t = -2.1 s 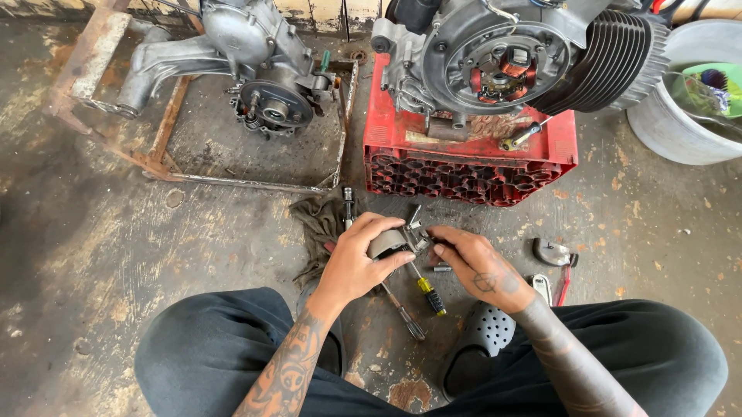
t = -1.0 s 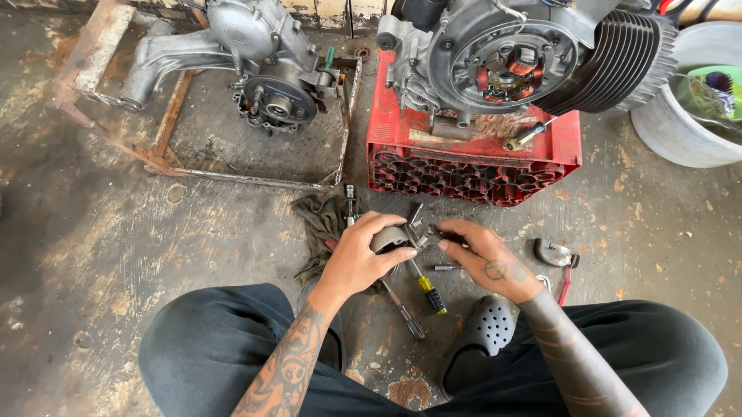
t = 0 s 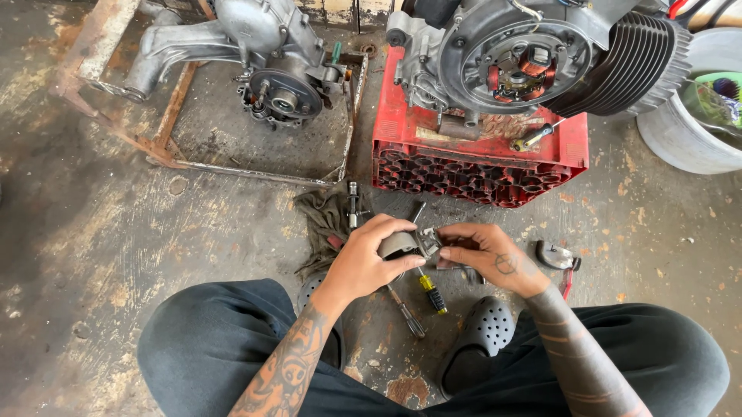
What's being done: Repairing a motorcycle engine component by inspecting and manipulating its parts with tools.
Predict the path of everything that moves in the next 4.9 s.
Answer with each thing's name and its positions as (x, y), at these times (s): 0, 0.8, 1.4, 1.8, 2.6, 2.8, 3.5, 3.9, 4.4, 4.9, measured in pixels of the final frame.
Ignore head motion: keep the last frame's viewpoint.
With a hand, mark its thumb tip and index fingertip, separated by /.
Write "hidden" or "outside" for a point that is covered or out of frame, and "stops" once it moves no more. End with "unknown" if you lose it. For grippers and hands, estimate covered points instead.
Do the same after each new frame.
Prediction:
small open-end wrench: (459, 262) (449, 272) (452, 273) (474, 208) (458, 275) (475, 256) (456, 239) stops
right hand: (444, 253)/(436, 237) (440, 259)/(433, 242) (442, 259)/(436, 240) (459, 223)/(442, 215) (445, 256)/(437, 249) (463, 224)/(448, 235) (435, 245)/(435, 247) (432, 243)/(434, 241) (437, 250)/(433, 236) (432, 250)/(433, 237)

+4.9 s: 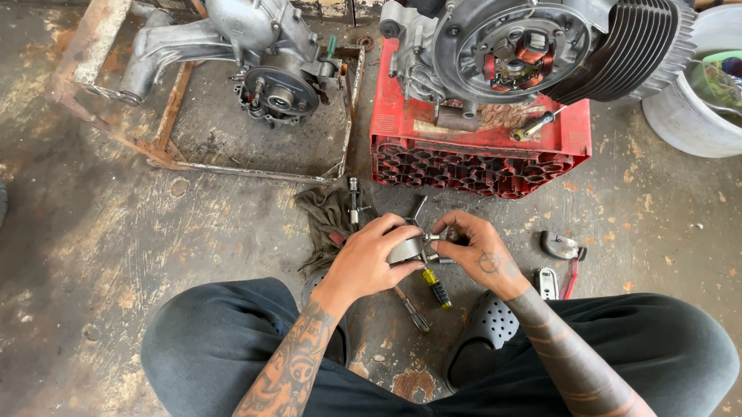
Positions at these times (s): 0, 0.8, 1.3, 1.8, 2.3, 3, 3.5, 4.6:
grey metal gear selector housing: (406, 249) (400, 241) (359, 233) (351, 215) (402, 186) (414, 184) (423, 197) (423, 207)
small open-end wrench: (457, 236) (455, 230) hidden hidden hidden (485, 194) (490, 205) (493, 209)
small metal cable adjuster screw: (434, 236) (428, 236) (408, 239) (398, 241) stops
small metal cable adjuster screw: (432, 257) (401, 228) (385, 211) (357, 180) (398, 144) (448, 176) (459, 193) (462, 210)
left hand: (417, 266)/(419, 234) (411, 259)/(411, 227) (383, 228)/(370, 210) (354, 191)/(349, 191) (399, 160)/(404, 166) (441, 194)/(425, 161) (448, 207)/(435, 170) (445, 222)/(437, 183)
right hand: (433, 246)/(434, 233) (431, 236)/(432, 229) (415, 244)/(421, 239) (410, 237)/(415, 232) (447, 186)/(441, 176) (479, 198)/(471, 185) (474, 207)/(473, 197) (470, 216)/(465, 199)

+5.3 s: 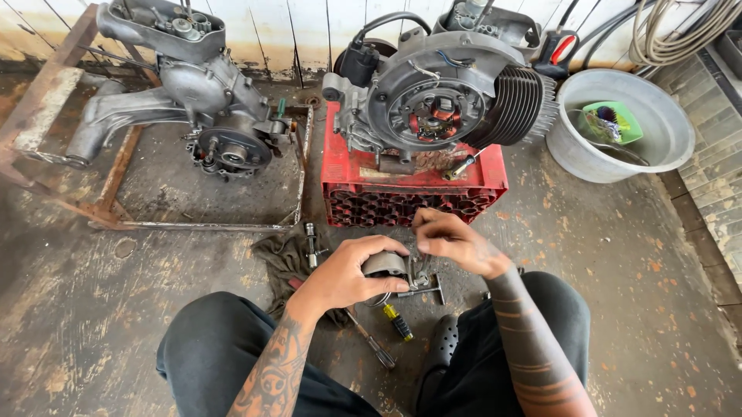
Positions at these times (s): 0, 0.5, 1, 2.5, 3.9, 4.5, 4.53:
grey metal gear selector housing: (388, 268) (393, 266) (360, 225) (352, 233) (350, 247) stops
small open-end wrench: (424, 255) (414, 251) (409, 218) (392, 226) (401, 219) (393, 215) (394, 215)
small metal cable adjuster screw: (422, 281) (402, 244) (387, 214) (372, 210) (364, 212) (357, 203) (357, 202)
left hand: (406, 288)/(408, 257) (403, 281)/(401, 255) (382, 229)/(370, 207) (372, 228)/(360, 213) (354, 228)/(363, 216) (348, 220)/(358, 213) (347, 220)/(358, 213)
right hand: (420, 245)/(428, 257) (407, 213)/(396, 199) (429, 217)/(403, 204) (408, 240)/(398, 229) (415, 220)/(401, 214) (412, 217)/(398, 209) (410, 219)/(396, 211)

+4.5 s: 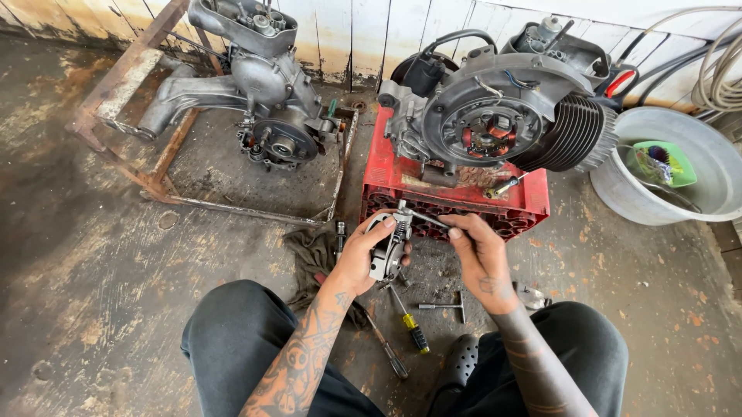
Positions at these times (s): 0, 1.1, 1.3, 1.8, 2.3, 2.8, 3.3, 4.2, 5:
grey metal gear selector housing: (388, 243) (418, 262) (392, 242) (391, 228) (390, 225) (395, 228) (422, 259) (417, 258) (420, 269)
small open-end wrench: (438, 222) (476, 239) (498, 211) (452, 224) (449, 232) (434, 231) (448, 237) (443, 233) (456, 250)
small metal cable adjuster screw: (402, 205) (449, 250) (417, 217) (418, 216) (417, 217) (421, 221) (448, 267) hidden (451, 275)
left hand: (391, 221)/(401, 216) (444, 265)/(437, 245) (411, 232)/(404, 217) (415, 237)/(397, 208) (409, 234)/(392, 205) (407, 236)/(395, 208) (427, 278)/(430, 244) (426, 274)/(423, 246) (436, 288)/(434, 259)
right hand: (455, 228)/(441, 218) (485, 206)/(479, 198) (529, 199)/(534, 204) (463, 241)/(453, 212) (455, 243)/(447, 225) (454, 246)/(437, 230) (453, 242)/(436, 237) (444, 236)/(456, 190) (454, 231)/(446, 228)

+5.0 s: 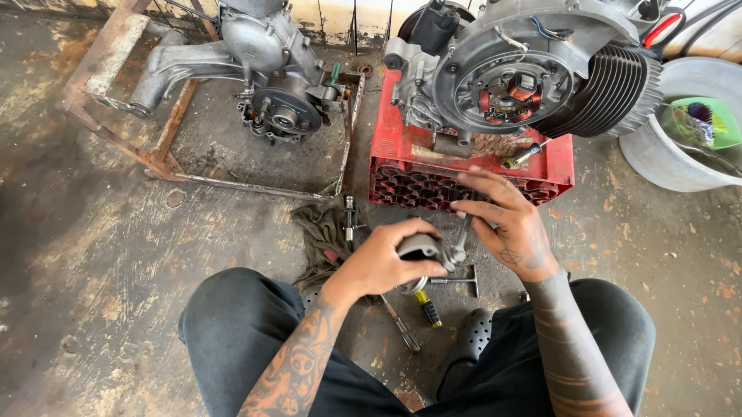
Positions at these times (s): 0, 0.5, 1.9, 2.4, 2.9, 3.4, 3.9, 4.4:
grey metal gear selector housing: (424, 250) (417, 236) (429, 270) (435, 267) (410, 242) (421, 255) (432, 267) (418, 247)
small open-end wrench: (464, 229) (458, 219) (472, 226) (462, 224) (483, 223) (481, 222) (486, 211) (488, 216)
small metal cable adjuster screw: (458, 256) hidden (464, 270) (465, 271) (439, 216) (455, 236) (469, 256) (448, 227)
left hand: (442, 271)/(440, 239) (439, 250)/(428, 224) (454, 285)/(452, 258) (460, 280)/(453, 258) (431, 232)/(429, 218) (441, 257)/(446, 236) (456, 275)/(454, 251) (441, 243)/(436, 226)
right hand: (463, 209)/(454, 205) (459, 234)/(458, 229) (470, 214)/(460, 208) (469, 224)/(448, 223) (475, 225)/(482, 214) (488, 224)/(486, 211) (479, 201)/(482, 197) (481, 217)/(512, 197)

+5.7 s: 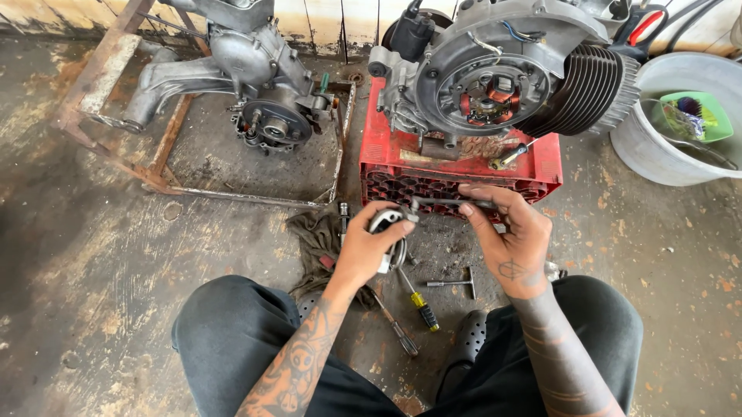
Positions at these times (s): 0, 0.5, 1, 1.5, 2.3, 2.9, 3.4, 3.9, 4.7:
grey metal gear selector housing: (391, 232) (424, 253) (405, 235) (400, 235) stops
small open-end wrench: (450, 203) (475, 216) (463, 207) (465, 204) (499, 216) (458, 225) (462, 229) (457, 232) (453, 232)
small metal cable adjuster screw: (415, 206) (460, 254) (435, 224) stops
left hand: (414, 229)/(403, 211) (444, 271)/(439, 238) (429, 248)/(418, 219) (423, 245)/(414, 215) (416, 237)/(406, 206) (409, 241)/(406, 211) stops
right hand: (461, 206)/(472, 194) (478, 192)/(478, 163) (459, 211)/(457, 192) (483, 186)/(484, 175) (496, 211)/(488, 197) (441, 229)/(438, 228) (437, 228)/(435, 216) (439, 234)/(430, 222) (437, 235)/(424, 226)

